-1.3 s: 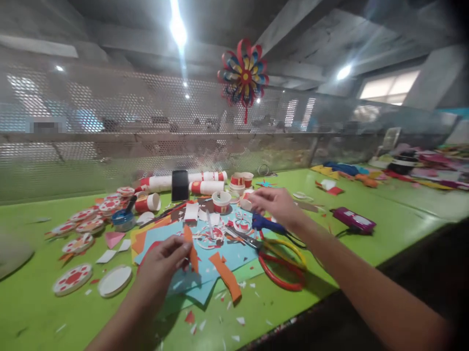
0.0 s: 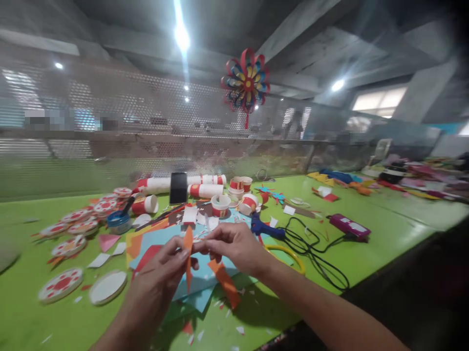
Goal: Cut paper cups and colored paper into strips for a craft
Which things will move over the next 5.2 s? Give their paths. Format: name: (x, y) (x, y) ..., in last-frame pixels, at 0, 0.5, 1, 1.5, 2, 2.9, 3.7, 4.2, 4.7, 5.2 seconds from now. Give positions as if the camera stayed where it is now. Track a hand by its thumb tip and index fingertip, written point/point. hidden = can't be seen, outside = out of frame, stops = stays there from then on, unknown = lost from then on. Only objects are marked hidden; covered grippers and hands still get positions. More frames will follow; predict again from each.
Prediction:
small leaf-shaped orange paper cutout: (188, 255) (194, 261) (187, 262) (193, 269) (205, 287) (190, 254) (202, 266) (202, 270) (196, 265) (202, 262)
left hand: (196, 252)/(195, 252) (195, 255)/(197, 255) (192, 252)/(193, 247) (199, 259)/(198, 264) (210, 281)/(212, 283) (196, 243)/(190, 253) (204, 260)/(204, 261) (209, 255)/(204, 265) (202, 250)/(196, 261) (207, 255)/(204, 265)
right hand: (203, 243)/(205, 249) (210, 239)/(215, 246) (214, 235)/(216, 245) (215, 245)/(214, 252) (214, 241)/(225, 256) (216, 235)/(221, 244) (197, 245)/(204, 252) (198, 245)/(204, 254) (233, 226)/(237, 237) (198, 279)/(200, 296)

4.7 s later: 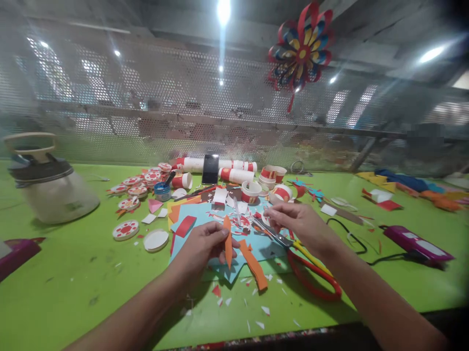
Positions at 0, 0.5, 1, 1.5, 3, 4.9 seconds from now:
small leaf-shaped orange paper cutout: (228, 242) (235, 240) (232, 240) (228, 264) (231, 269) hidden
left hand: (235, 229)/(228, 238) (241, 235)/(236, 243) (207, 245)/(216, 239) (224, 276)/(232, 279) (224, 274)/(236, 263) unknown
right hand: (268, 212)/(270, 224) (231, 254)/(231, 269) (231, 247)/(233, 259) (223, 272)/(223, 280) (233, 212)/(230, 207) (270, 174)/(270, 176)

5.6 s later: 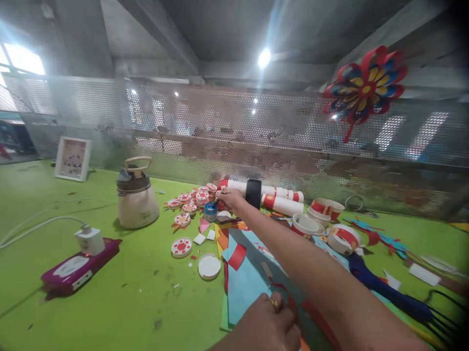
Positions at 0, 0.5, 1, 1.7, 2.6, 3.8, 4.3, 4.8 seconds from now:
small leaf-shaped orange paper cutout: (300, 336) (299, 325) (297, 321) (296, 319) hidden (294, 311) (307, 336) (305, 333)
blue and black marker pen: (216, 202) (218, 197) (217, 194) (216, 197) (221, 202) (293, 197) (383, 250) (346, 280)
right hand: (214, 195)/(216, 193) (214, 193)/(214, 188) (216, 193)/(213, 188) (219, 204)/(215, 200) (222, 199)/(221, 194) (314, 190)/(306, 192) (399, 233)/(411, 246) (351, 257)/(341, 259)

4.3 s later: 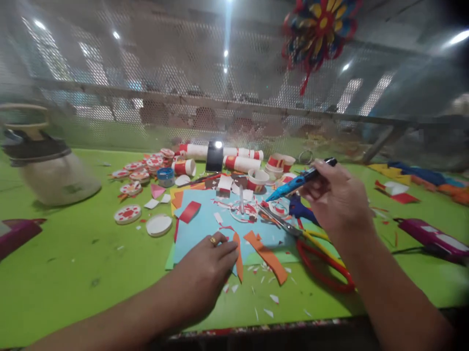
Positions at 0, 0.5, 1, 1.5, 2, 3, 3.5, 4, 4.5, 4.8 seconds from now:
blue and black marker pen: (300, 180) (273, 210) (266, 205) (259, 211) (258, 211) (256, 212) (255, 213) (254, 219) (268, 212) (257, 215)
left hand: (230, 266)/(243, 264) (227, 264)/(245, 253) (229, 261)/(241, 250) (231, 262)/(242, 252) (229, 260)/(242, 251) (229, 260)/(243, 248) (230, 260)/(243, 251) stops
right hand: (312, 162)/(317, 171) (278, 191)/(270, 195) (269, 194)/(271, 206) (261, 201)/(265, 213) (260, 202)/(265, 213) (258, 203)/(264, 214) (256, 205)/(261, 216) (252, 219)/(253, 220) (270, 206)/(271, 210) (260, 206)/(261, 213)

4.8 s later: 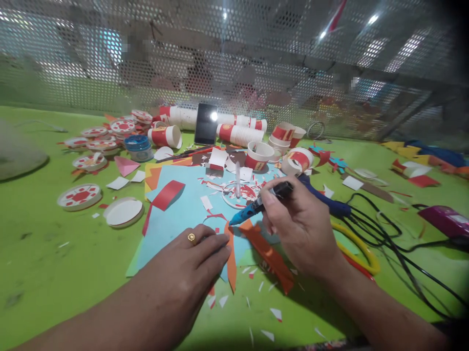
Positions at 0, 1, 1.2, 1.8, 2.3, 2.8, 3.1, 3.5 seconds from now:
blue and black marker pen: (259, 206) (254, 207) (252, 207) (253, 207) (250, 209) (243, 202) (244, 204) (293, 187)
left hand: (209, 266)/(234, 253) (215, 267)/(234, 251) (216, 267)/(233, 251) (214, 271)/(231, 254) (214, 269)/(233, 254) (211, 269)/(230, 260) stops
right hand: (264, 193)/(265, 203) (260, 201)/(259, 205) (257, 200)/(257, 205) (258, 202)/(257, 205) (253, 203)/(252, 204) (244, 188)/(250, 196) (247, 189)/(254, 199) (297, 173)/(294, 179)

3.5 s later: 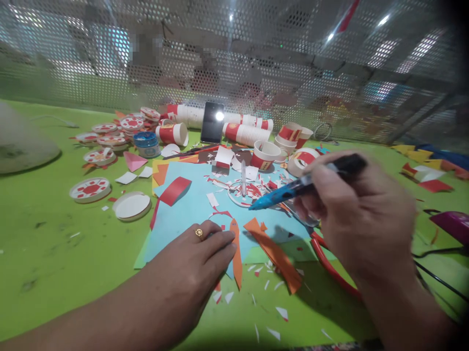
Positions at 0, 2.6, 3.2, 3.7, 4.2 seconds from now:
small leaf-shaped orange paper cutout: (237, 253) (230, 257) (232, 251) (226, 244) (282, 219)
blue and black marker pen: (304, 184) (146, 129) stops
left hand: (215, 264)/(235, 260) (219, 275)/(230, 272) (209, 248)/(230, 248) (207, 257)/(227, 254) (280, 251)/(275, 244)
right hand: (308, 171)/(305, 177) (192, 143)/(196, 145) (230, 274)/(240, 262) (237, 249)/(242, 246) (279, 242)/(280, 247)

